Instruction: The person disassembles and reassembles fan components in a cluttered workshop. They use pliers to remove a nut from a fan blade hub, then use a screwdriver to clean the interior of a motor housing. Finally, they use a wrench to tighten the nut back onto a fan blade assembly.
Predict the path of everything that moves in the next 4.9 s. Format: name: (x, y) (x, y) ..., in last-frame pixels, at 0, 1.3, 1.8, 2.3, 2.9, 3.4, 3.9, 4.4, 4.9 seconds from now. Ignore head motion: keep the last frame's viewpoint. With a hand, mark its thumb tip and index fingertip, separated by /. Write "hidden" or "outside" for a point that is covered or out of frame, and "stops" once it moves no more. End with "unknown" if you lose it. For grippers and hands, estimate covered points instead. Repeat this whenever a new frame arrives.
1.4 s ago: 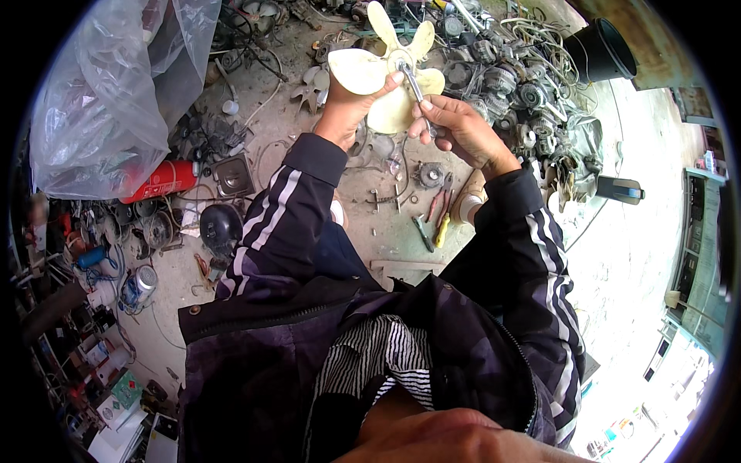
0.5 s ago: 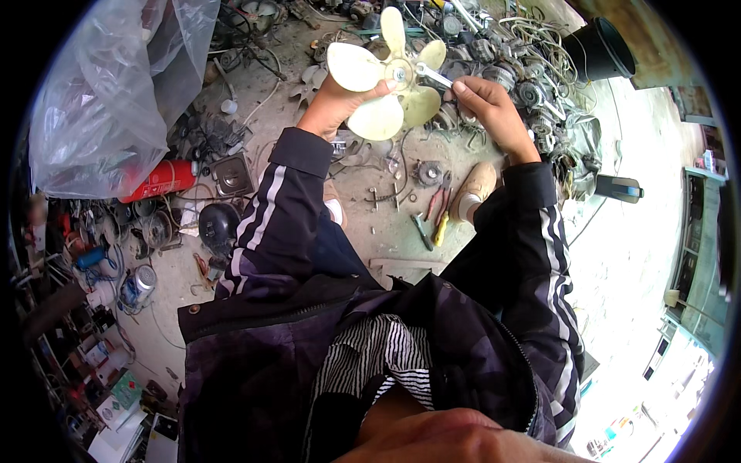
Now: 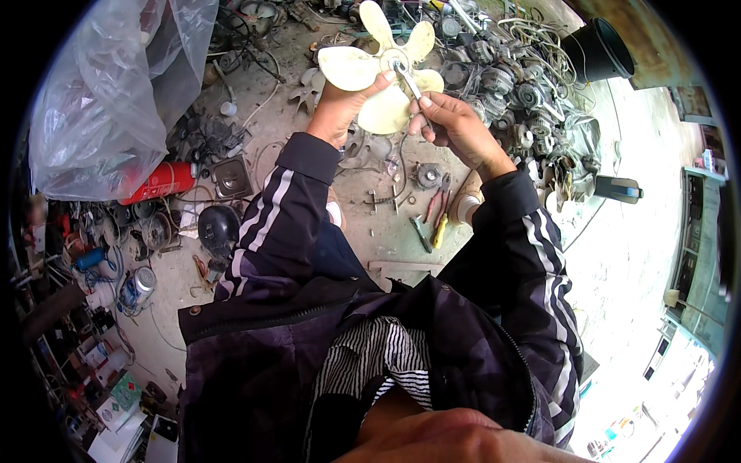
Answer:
pale yellow five-blade fan assembly: (391, 65) (388, 65) (395, 66) (404, 68) (403, 89) (399, 69) (404, 78) (402, 88) (400, 70)
small silver wrench: (417, 95) (432, 87) (423, 94) (418, 104) (441, 97) (424, 103) (427, 99) (441, 94) (424, 100)
left hand: (393, 76)/(382, 63) (389, 77)/(382, 64) (394, 77)/(387, 65) (407, 85)/(392, 74) (401, 99)/(382, 72) (402, 82)/(390, 68) (407, 92)/(396, 81) (402, 102)/(388, 77) (398, 82)/(389, 69)
right hand: (424, 98)/(411, 110) (441, 91)/(431, 105) (430, 97)/(416, 112) (421, 100)/(408, 115) (447, 96)/(441, 106) (428, 100)/(414, 115) (431, 102)/(423, 118) (448, 96)/(444, 100) (430, 96)/(416, 111)

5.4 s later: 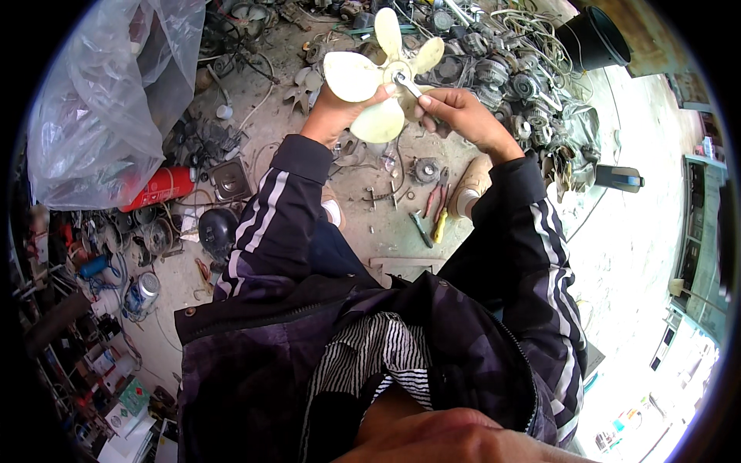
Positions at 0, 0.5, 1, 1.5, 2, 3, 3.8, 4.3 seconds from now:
pale yellow five-blade fan assembly: (394, 76) (389, 71) (391, 69) (395, 72) (387, 71) (396, 96) (393, 73) (397, 92)
small silver wrench: (420, 96) (433, 83) (416, 101) (418, 98) (431, 83) (427, 102) (417, 103) (425, 103)
right hand: (422, 99)/(418, 116) (438, 84)/(427, 98) (418, 94)/(408, 112) (419, 99)/(412, 116) (435, 89)/(424, 101) (429, 104)/(428, 106) (418, 95)/(406, 112) (427, 107)/(426, 117)

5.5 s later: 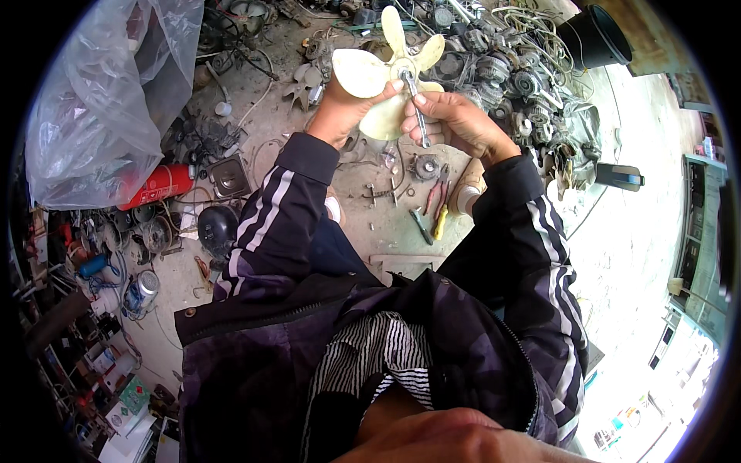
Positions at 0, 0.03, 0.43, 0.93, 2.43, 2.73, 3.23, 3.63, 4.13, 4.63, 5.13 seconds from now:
pale yellow five-blade fan assembly: (399, 73) (400, 72) (396, 90) (394, 68) (395, 71) (400, 74) (399, 93) (395, 74) (398, 72) (401, 73) (402, 78)
small silver wrench: (418, 109) (419, 109) (425, 92) (424, 99) (427, 98) (421, 108) (424, 96) (425, 103) stops
left hand: (401, 87)/(388, 72) (401, 87)/(387, 72) (396, 100)/(381, 75) (395, 80)/(387, 69) (396, 82)/(388, 66) (399, 86)/(391, 72) (398, 103)/(379, 74) (395, 84)/(391, 72) (395, 82)/(390, 70) (402, 87)/(387, 72) (402, 94)/(385, 75)
right hand: (418, 95)/(407, 112) (419, 95)/(409, 113) (431, 94)/(432, 94) (423, 86)/(410, 104) (427, 88)/(413, 103) (419, 92)/(408, 109) (429, 95)/(432, 97) (421, 88)/(411, 106) (420, 87)/(408, 104) (422, 86)/(409, 101) (423, 92)/(415, 112)

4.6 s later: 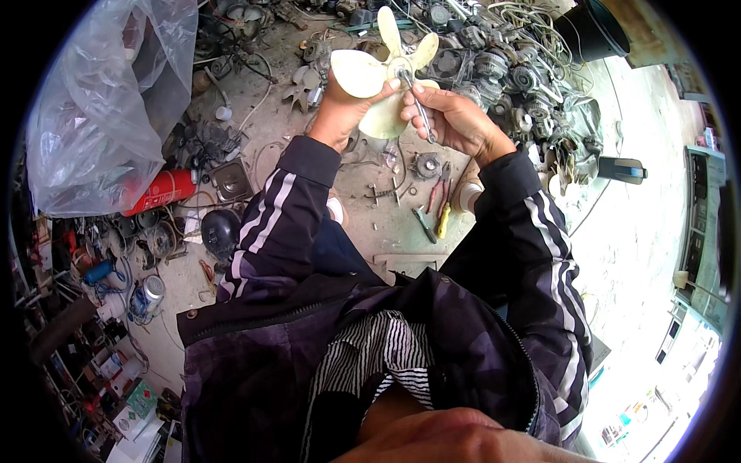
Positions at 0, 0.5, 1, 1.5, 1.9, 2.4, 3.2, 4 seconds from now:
small silver wrench: (420, 108) (423, 103) (432, 68) (426, 70) (426, 73) (421, 76) (423, 83) (422, 91)
right hand: (417, 85)/(405, 99) (418, 90)/(411, 110) (421, 77)/(434, 72) (406, 80)/(421, 75) (403, 79)/(419, 79) (405, 81)/(414, 73) (412, 85)/(412, 75) (414, 89)/(413, 78)

